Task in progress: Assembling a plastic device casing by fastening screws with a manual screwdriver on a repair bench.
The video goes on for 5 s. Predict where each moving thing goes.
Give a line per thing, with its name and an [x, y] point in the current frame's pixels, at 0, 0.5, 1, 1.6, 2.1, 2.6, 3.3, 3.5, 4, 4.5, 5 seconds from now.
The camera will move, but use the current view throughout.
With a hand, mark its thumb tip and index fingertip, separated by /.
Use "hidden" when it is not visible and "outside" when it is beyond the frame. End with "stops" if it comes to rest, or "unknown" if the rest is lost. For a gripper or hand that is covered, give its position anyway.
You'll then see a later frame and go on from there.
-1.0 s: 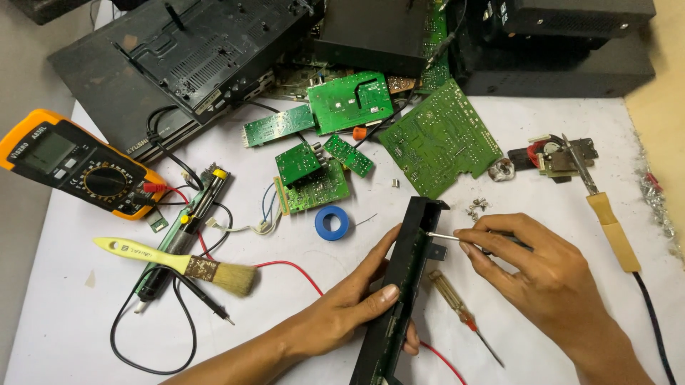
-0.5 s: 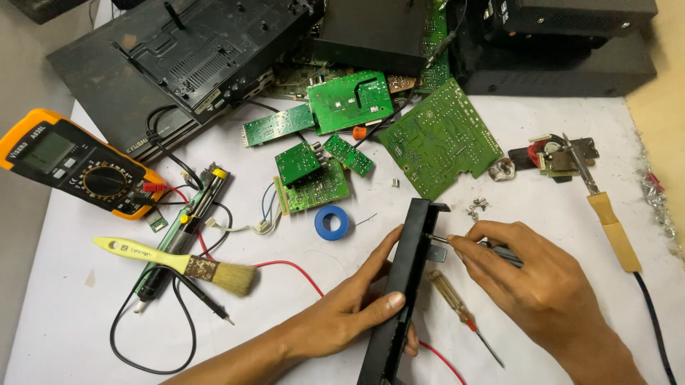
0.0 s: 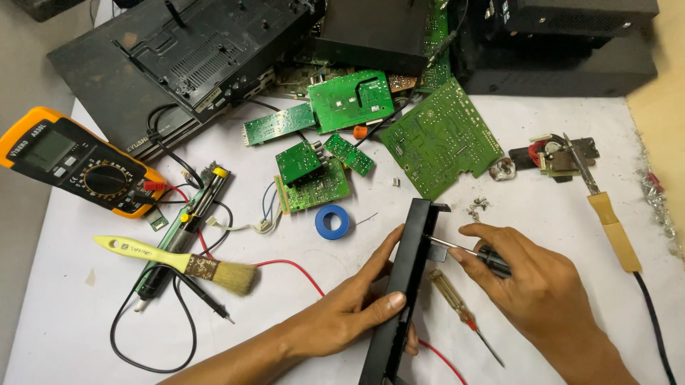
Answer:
right hand: [456, 253]/[467, 232] [473, 246]/[477, 227] [472, 241]/[475, 242] [464, 256]/[472, 239] [458, 260]/[468, 240] [472, 248]/[476, 239] [464, 255]/[472, 233] [472, 246]/[473, 238] [464, 250]/[465, 225] [461, 251]/[471, 234] [456, 256]/[468, 231]

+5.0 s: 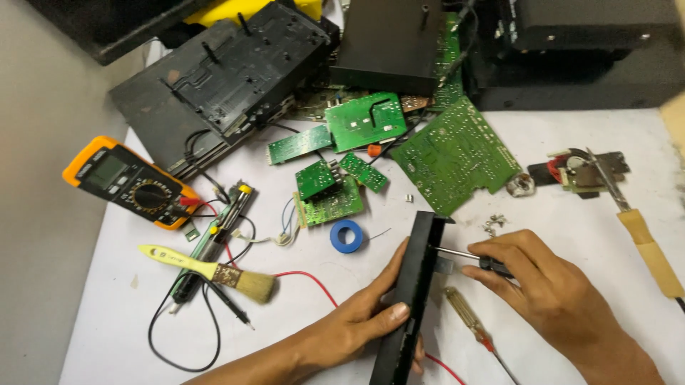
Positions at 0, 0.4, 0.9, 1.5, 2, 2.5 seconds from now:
long black plastic panel with green circuit board: [408, 307] [404, 305] [403, 305] [371, 291] [351, 281] [329, 279]
black-handled screwdriver: [486, 262] [484, 268] [485, 265] [487, 262] [470, 273] hidden
left hand: [406, 310]/[412, 239] [402, 311]/[412, 239] [400, 311]/[411, 238] [365, 264]/[385, 225] [343, 248]/[371, 238] [325, 248]/[350, 245]
right hand: [468, 271]/[479, 246] [464, 285]/[470, 250] [470, 273]/[467, 263] [480, 274]/[478, 253] [447, 244]/[444, 236] [271, 74]/[308, 70]

